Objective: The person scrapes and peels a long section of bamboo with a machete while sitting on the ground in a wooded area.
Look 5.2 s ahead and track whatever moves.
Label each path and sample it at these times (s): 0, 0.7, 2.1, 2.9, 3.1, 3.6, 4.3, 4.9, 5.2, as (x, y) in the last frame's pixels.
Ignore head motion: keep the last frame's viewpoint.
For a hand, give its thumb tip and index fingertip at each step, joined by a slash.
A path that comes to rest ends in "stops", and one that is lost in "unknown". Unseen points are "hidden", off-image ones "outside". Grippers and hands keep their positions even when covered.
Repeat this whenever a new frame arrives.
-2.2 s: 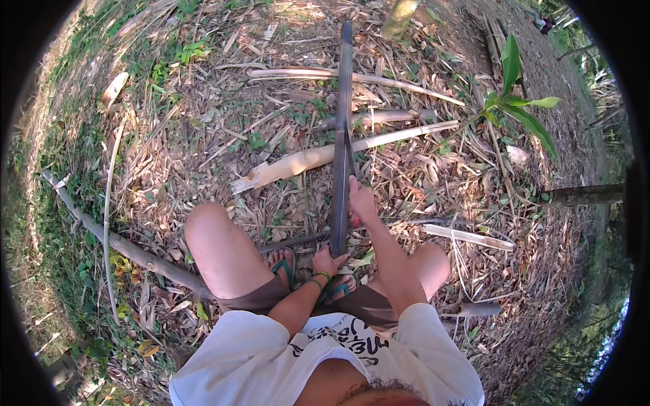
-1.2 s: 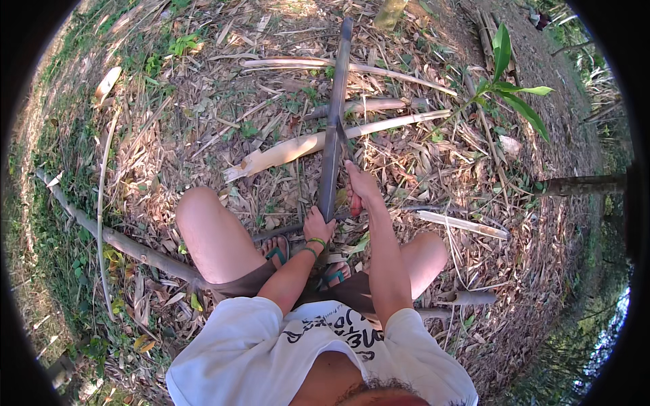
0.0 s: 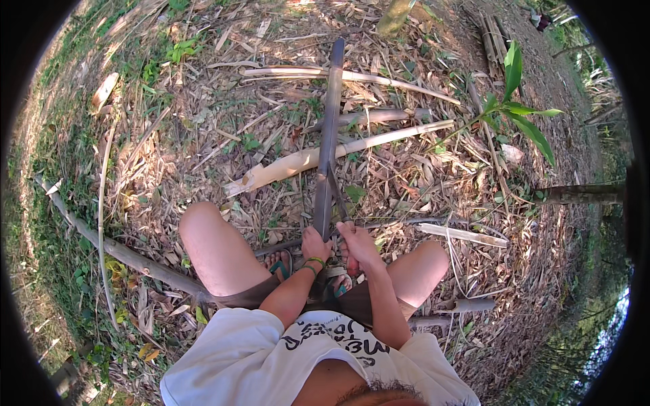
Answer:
machete with reddish handle: (339, 206) (339, 204) (349, 108) (339, 99) (345, 101) (349, 99) (378, 144) (373, 153) (369, 151)
long dark bamboo section: (328, 147) (324, 158) (335, 157) (328, 153) (332, 153) (333, 154) (342, 156) (330, 154) (337, 157)
right hand: (339, 222)/(344, 237) (338, 221)/(344, 232) (346, 116)/(344, 132) (339, 105)/(332, 127) (334, 120)/(340, 122) (344, 115)/(350, 114) (363, 179)/(370, 179) (358, 185)/(363, 186) (348, 174)/(352, 180)

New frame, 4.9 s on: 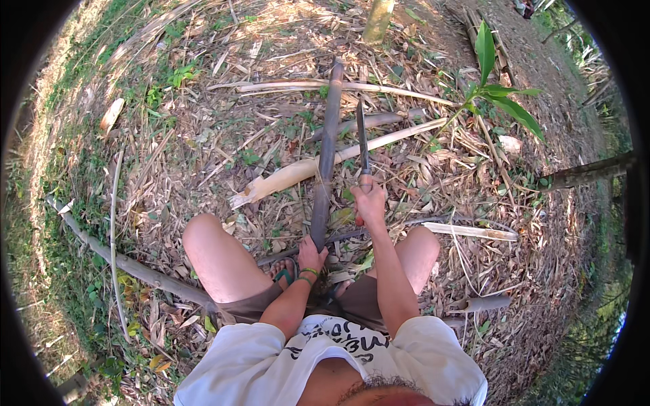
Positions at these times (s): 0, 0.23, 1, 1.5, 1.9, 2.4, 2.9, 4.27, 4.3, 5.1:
machete with reddish handle: (364, 155) (361, 154) (337, 108) (341, 100) (338, 94) (347, 95) (350, 73) (353, 131) (355, 133) (361, 130)
long dark bamboo section: (327, 162) (334, 165) (336, 170) (341, 171) (336, 168) (339, 174) (341, 172) (342, 174) (343, 176) (344, 186)
left hand: (326, 250)/(310, 239) (330, 253)/(314, 246) (335, 256)/(318, 249) (336, 256)/(319, 251) (335, 259)/(318, 253) (336, 262)/(319, 256) (336, 259)/(319, 252) (336, 263)/(320, 251) (336, 263)/(320, 251) (332, 227)/(318, 224)
right hand: (352, 187)/(358, 188) (342, 178)/(348, 184) (337, 118)/(341, 130) (339, 119)/(339, 134) (344, 105)/(345, 125) (349, 112)/(349, 130) (348, 94)/(348, 110) (358, 144)/(357, 139) (360, 145)/(359, 140) (352, 148)/(355, 150)

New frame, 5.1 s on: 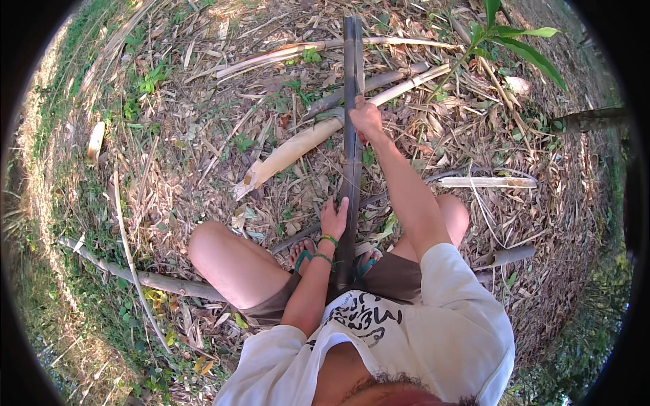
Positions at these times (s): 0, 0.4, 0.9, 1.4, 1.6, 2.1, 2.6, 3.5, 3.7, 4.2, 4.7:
machete with reddish handle: (359, 91) (364, 92) (361, 106) hidden hidden outside outside (408, 173) stops
long dark bamboo section: (351, 152) (349, 137) (329, 94) hidden hidden hidden hidden hidden hidden hidden hidden
left hand: (346, 199)/(330, 196) (317, 80)/(306, 80) outside unknown
right hand: (352, 111)/(355, 112) (353, 124)/(361, 119) (340, 138)/(351, 134) unknown

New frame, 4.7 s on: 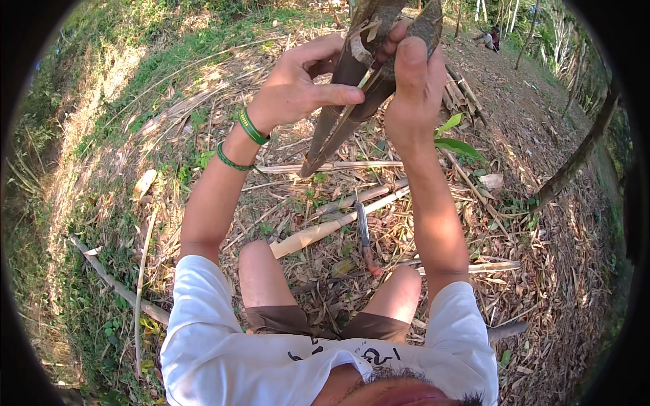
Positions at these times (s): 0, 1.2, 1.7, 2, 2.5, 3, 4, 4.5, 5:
machete with reddish handle: (365, 236) (365, 236) (365, 236) (365, 236) (365, 236) (363, 234) (362, 232) (359, 220) (401, 212)
long dark bamboo section: (368, 101) (319, 99) (406, 196) (402, 218) (410, 185) (190, 72) (242, 214) (229, 216) (226, 203)
narrow split bamboo strip: (338, 86) hidden (222, 118) (202, 164) (235, 222) stops
right hand: (416, 38)/(391, 36) outside (534, 223)/(523, 231) (513, 266)/(509, 264) (551, 221)/(527, 196) (138, 108)/(184, 80) (360, 257)/(371, 257) (360, 236)/(366, 239) (403, 224)/(408, 228)

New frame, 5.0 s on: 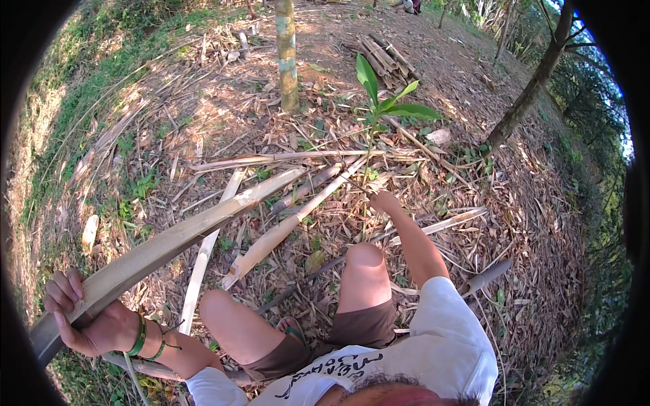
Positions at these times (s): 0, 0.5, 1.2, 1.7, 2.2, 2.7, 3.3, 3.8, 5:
machete with reddish handle: (363, 189) (358, 159) (335, 194) (307, 179) (229, 226) (295, 196) (267, 238) (272, 240) (310, 195)
long dark bamboo section: (183, 236) (195, 198) (209, 185) (178, 205) (233, 209) (253, 232) (249, 251) (232, 255) (234, 238)
left hand: (59, 312)/(66, 316) (94, 230)/(91, 239) (113, 259)/(109, 182) (60, 241)/(75, 224) (150, 278)/(134, 267) (204, 338)/(175, 334) (241, 357)/(206, 349) (224, 353)/(191, 343) (197, 339)/(173, 331)
right hand: (369, 201)/(375, 203) (364, 187)/(368, 204) (340, 237)/(341, 245) (317, 225)/(318, 237) (274, 273)/(280, 264) (312, 214)/(321, 231) (304, 249)/(320, 259) (304, 243)/(319, 253) (317, 200)/(330, 217)

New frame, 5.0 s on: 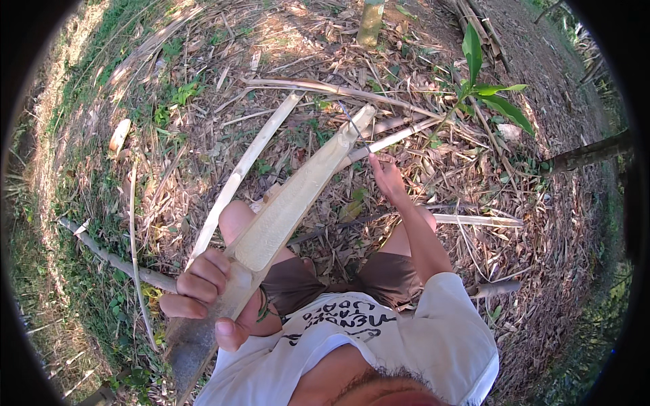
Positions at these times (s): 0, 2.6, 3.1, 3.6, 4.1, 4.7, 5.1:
machete with reddish handle: (364, 144) (326, 91) (328, 115) (320, 141) (302, 140) (282, 144) (388, 102)
long dark bamboo section: (282, 213) (283, 70) (262, 95) (230, 161) (219, 166) (218, 185) (269, 129)
right hand: (372, 155)/(378, 175) (338, 95)/(329, 97) (319, 103)/(316, 105) (303, 131)/(311, 131) (284, 133)/(296, 133) (284, 126)/(289, 125) (338, 97)/(345, 103)

